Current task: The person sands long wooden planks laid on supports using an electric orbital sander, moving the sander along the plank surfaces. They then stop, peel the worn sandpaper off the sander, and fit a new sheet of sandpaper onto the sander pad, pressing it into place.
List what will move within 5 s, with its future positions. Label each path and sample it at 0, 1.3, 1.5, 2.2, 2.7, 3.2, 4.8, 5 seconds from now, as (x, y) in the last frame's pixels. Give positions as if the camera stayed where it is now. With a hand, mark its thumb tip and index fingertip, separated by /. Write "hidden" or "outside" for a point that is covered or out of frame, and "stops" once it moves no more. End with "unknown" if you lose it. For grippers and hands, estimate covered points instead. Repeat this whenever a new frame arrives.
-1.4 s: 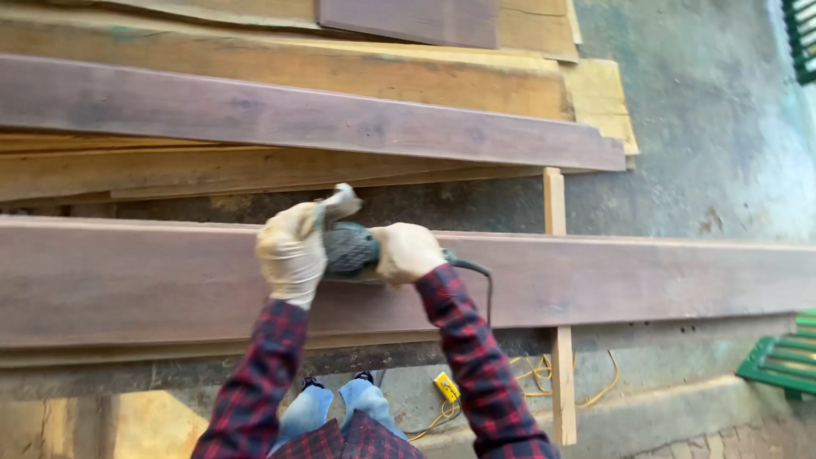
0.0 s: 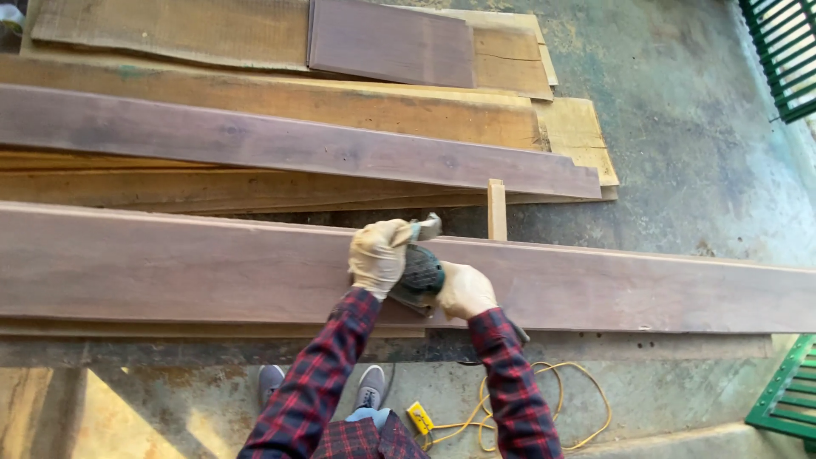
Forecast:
green electric orbital sander: (416, 275) (454, 289) (392, 291) (476, 290) (465, 299) (446, 345) outside outside
wooden-handled putty scraper: (422, 229) (455, 248) (385, 248) (487, 248) (469, 243) (460, 289) outside outside
left hand: (409, 225)/(407, 226) (443, 254)/(440, 245) (375, 249)/(375, 250) (477, 246)/(478, 240) (456, 248)/(449, 246) (454, 292)/(450, 286) outside outside
right hand: (425, 299)/(434, 280) (462, 310)/(463, 286) (408, 313)/(410, 289) (473, 314)/(484, 296) (496, 346)/(493, 325) (443, 407)/(453, 394) unknown

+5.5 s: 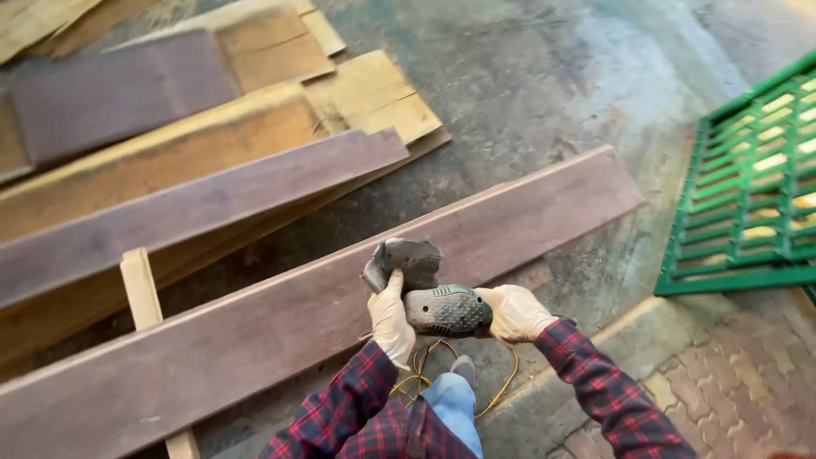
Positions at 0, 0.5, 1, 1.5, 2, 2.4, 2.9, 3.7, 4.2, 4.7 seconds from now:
green electric orbital sander: (444, 310) (481, 228) (496, 197) (459, 218) (393, 248) (319, 273) (194, 318) (205, 311) (378, 234) (486, 195)
wooden-handled putty scraper: (412, 260) (440, 192) (489, 164) (452, 183) (366, 210) (280, 235) (139, 277) (149, 273) (351, 195) (477, 155)
left hand: (394, 270)/(398, 266) (431, 202)/(434, 202) (478, 168)/(473, 163) (439, 189)/(436, 187) (354, 224)/(346, 215) (269, 251)/(260, 244) (123, 295)/(119, 292) (135, 285)/(127, 284) (341, 205)/(334, 199) (462, 163)/(460, 164)
right hand: (477, 326)/(470, 301) (501, 238)/(491, 218) (516, 212)/(508, 194) (482, 229)/(476, 207) (418, 257)/(411, 237) (344, 281)/(340, 264) (224, 321)/(223, 302) (252, 318)/(239, 293) (401, 249)/(399, 229) (502, 213)/(495, 191)

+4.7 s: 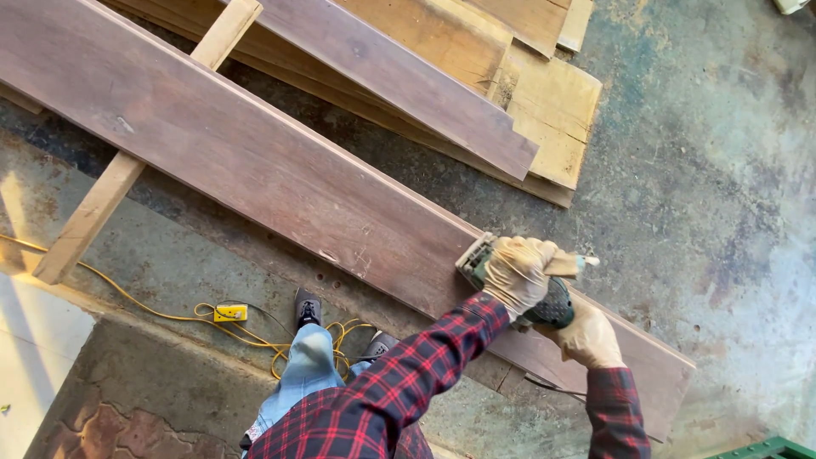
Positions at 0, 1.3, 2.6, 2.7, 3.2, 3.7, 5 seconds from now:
green electric orbital sander: (538, 298) (404, 250) (205, 154) (213, 159) (357, 222) (509, 308) (412, 280)
wooden-handled putty scraper: (570, 264) (413, 202) (204, 90) (214, 101) (373, 172) (533, 271) (416, 236)
left hand: (550, 255)/(548, 254) (394, 201)/(395, 192) (183, 88)/(179, 82) (193, 94)/(190, 90) (359, 162)/(358, 161) (523, 265)/(516, 262) (411, 233)/(408, 232)
right hand: (532, 325)/(548, 302) (409, 279)/(421, 253) (233, 184)/(242, 168) (251, 193)/(258, 178) (381, 266)/(378, 217) (500, 330)/(520, 317) (419, 310)/(433, 283)

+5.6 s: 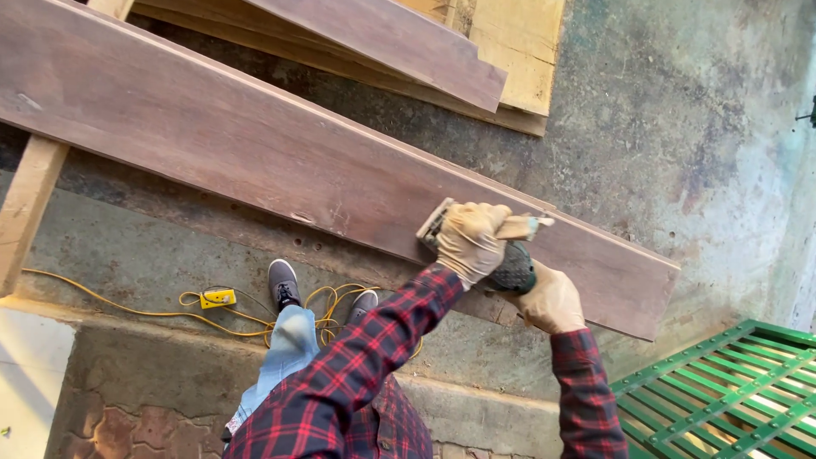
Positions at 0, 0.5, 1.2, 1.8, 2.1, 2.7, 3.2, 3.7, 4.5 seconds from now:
green electric orbital sander: (502, 266) (567, 305) (504, 302) (365, 236) (344, 226) (522, 241) (550, 254) (471, 196) (532, 281)
wooden-handled putty scraper: (523, 227) (601, 282) (524, 273) (363, 188) (340, 176) (558, 199) (587, 214) (496, 143) (572, 247)
left hand: (508, 220)/(504, 220) (578, 276)/(576, 272) (511, 271)/(509, 261) (353, 183)/(349, 179) (327, 168)/(326, 169) (545, 193)/(542, 191) (570, 209)/(571, 206) (483, 136)/(479, 136) (555, 240)/(550, 239)
right hand: (496, 289)/(512, 267) (566, 332)/(581, 312) (504, 326)/(518, 306) (371, 261)/(386, 236) (376, 257)/(374, 222) (514, 265)/(530, 265) (543, 279)/(558, 278) (471, 228)/(487, 208) (523, 310)/(538, 303)

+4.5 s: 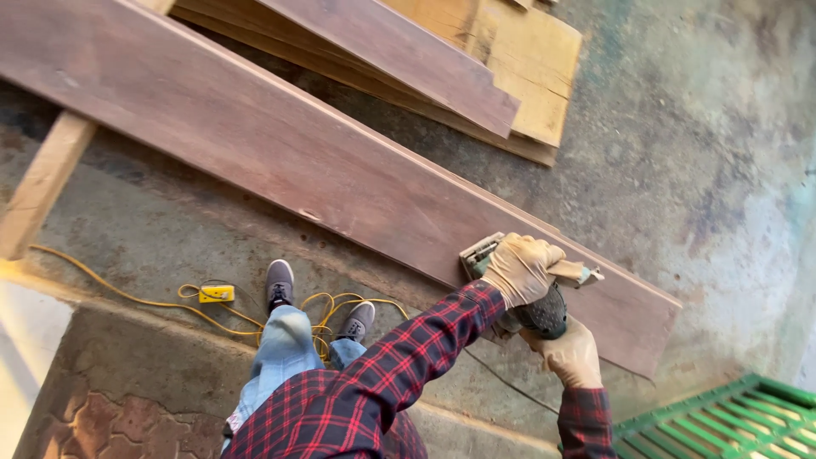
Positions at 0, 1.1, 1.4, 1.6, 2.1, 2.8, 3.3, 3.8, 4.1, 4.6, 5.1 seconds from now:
green electric orbital sander: (533, 303) (276, 206) (175, 159) (116, 129) (172, 157) (415, 255) (426, 271) (270, 181) (149, 130) (57, 98) (220, 158)
wooden-handled putty scraper: (575, 273) (277, 139) (160, 81) (92, 46) (159, 83) (420, 205) (441, 216) (259, 99) (128, 35) outside (189, 68)
left hand: (559, 264)/(555, 262) (261, 138)/(256, 131) (140, 82)/(136, 76) (67, 49)/(64, 40) (137, 82)/(133, 76) (396, 201)/(400, 193) (424, 218)/(422, 209) (245, 108)/(237, 103) (103, 43)/(110, 48) outside (167, 72)/(168, 73)
right hand: (522, 332)/(538, 328) (284, 237)/(307, 213) (189, 190)/(217, 169) (137, 170)/(168, 148) (176, 190)/(210, 171) (437, 280)/(438, 264) (433, 295)/(454, 283) (269, 212)/(298, 198) (145, 161)/(183, 152) (79, 138)/(108, 110) (235, 189)/(265, 176)

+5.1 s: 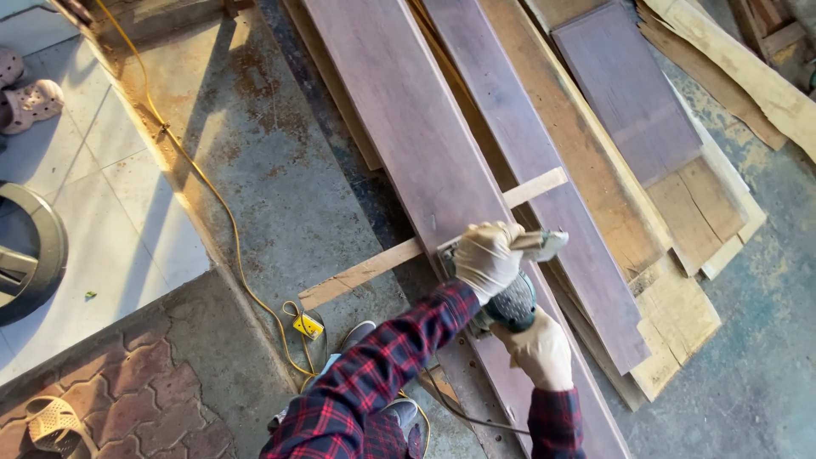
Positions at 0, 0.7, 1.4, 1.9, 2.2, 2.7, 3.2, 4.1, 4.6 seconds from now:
green electric orbital sander: (502, 300) (484, 254) (527, 295) (550, 305) (509, 232) (474, 161) (540, 261) (492, 176) (482, 171)
wooden-handled putty scraper: (541, 244) (520, 195) (569, 242) (597, 253) (548, 175) (507, 97) (582, 206) (530, 113) (518, 111)
left hand: (522, 235)/(519, 233) (502, 189)/(499, 190) (550, 231)/(548, 227) (578, 243)/(576, 237) (534, 167)/(530, 171) (497, 85)/(492, 89) (567, 198)/(563, 194) (520, 106)/(516, 114) (507, 99)/(503, 101)
right hand: (492, 323)/(510, 322) (474, 281)/(492, 278) (511, 319)/(528, 314) (535, 328)/(549, 335) (500, 259)/(515, 257) (468, 193)/(486, 192) (527, 291)/(540, 285) (482, 206)/(501, 200) (474, 202)/(492, 202)

